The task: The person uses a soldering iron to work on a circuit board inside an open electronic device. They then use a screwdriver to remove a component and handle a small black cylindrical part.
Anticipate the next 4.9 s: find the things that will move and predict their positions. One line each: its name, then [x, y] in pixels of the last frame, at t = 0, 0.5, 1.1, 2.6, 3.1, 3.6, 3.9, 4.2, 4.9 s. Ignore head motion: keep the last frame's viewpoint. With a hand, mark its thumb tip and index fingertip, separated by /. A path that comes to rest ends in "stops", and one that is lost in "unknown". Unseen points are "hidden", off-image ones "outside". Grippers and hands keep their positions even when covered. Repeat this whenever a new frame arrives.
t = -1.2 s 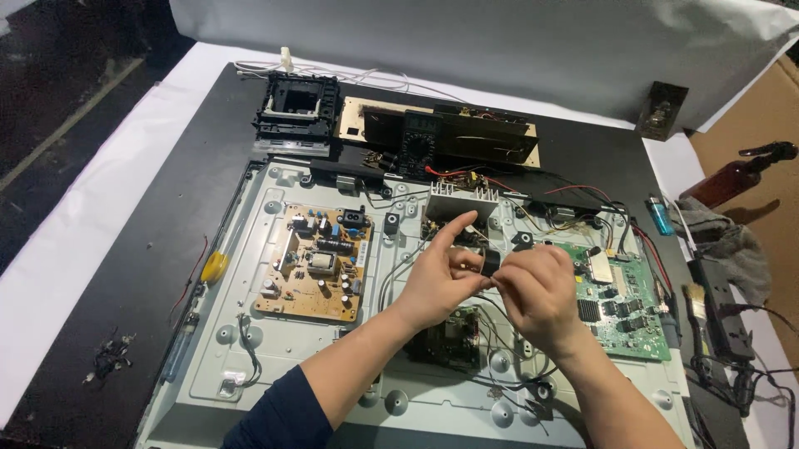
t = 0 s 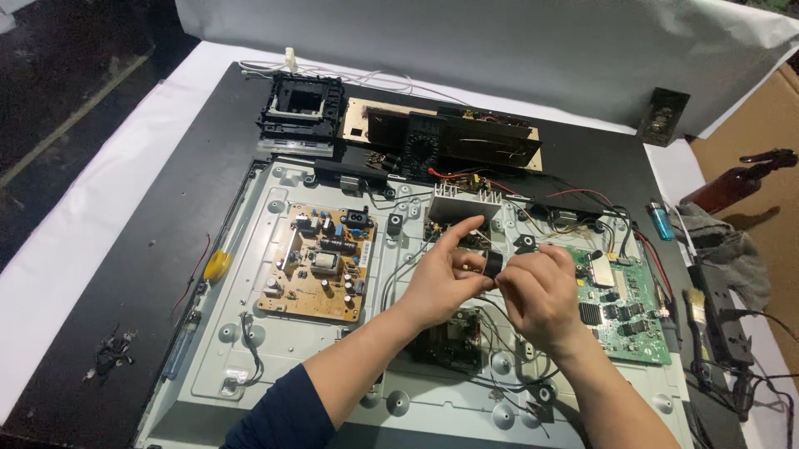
roll of black electrical tape: [491, 264] [489, 266] [487, 263] [497, 276] [495, 355] [513, 417] [514, 418] [510, 413] [478, 372]
left hand: [488, 282]/[480, 222] [486, 279]/[476, 220] [482, 279]/[477, 221] [490, 287]/[490, 262] [488, 382]/[488, 384] [506, 443]/[504, 446] [503, 448]/outside [498, 439]/[504, 442] [476, 400]/[480, 403]
right hand: [496, 277]/[501, 280] [500, 272]/[499, 268] [495, 275]/[495, 275] [508, 286]/[509, 274] [514, 365]/[520, 336] [537, 444]/[532, 433] [525, 446]/[523, 442] [522, 439]/[523, 442] [518, 435]/[518, 424]

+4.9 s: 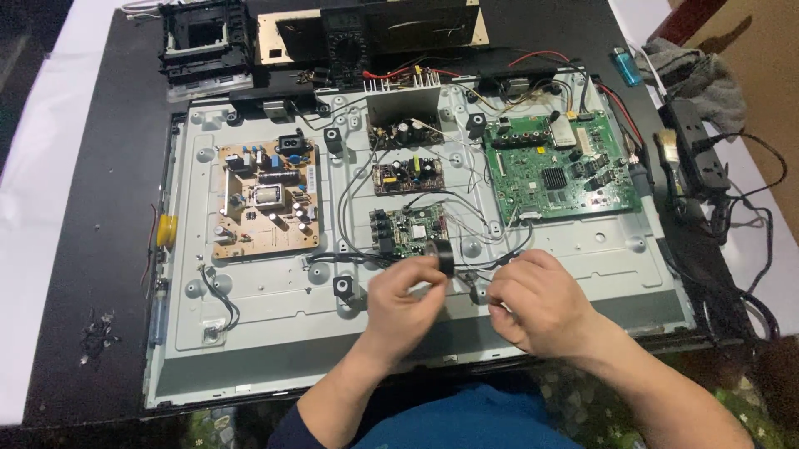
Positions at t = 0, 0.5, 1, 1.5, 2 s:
right hand: [486, 303]/[488, 295] [474, 281]/[466, 270] [474, 278]/[475, 274] [459, 276]/[456, 269] [449, 274]/[455, 276]

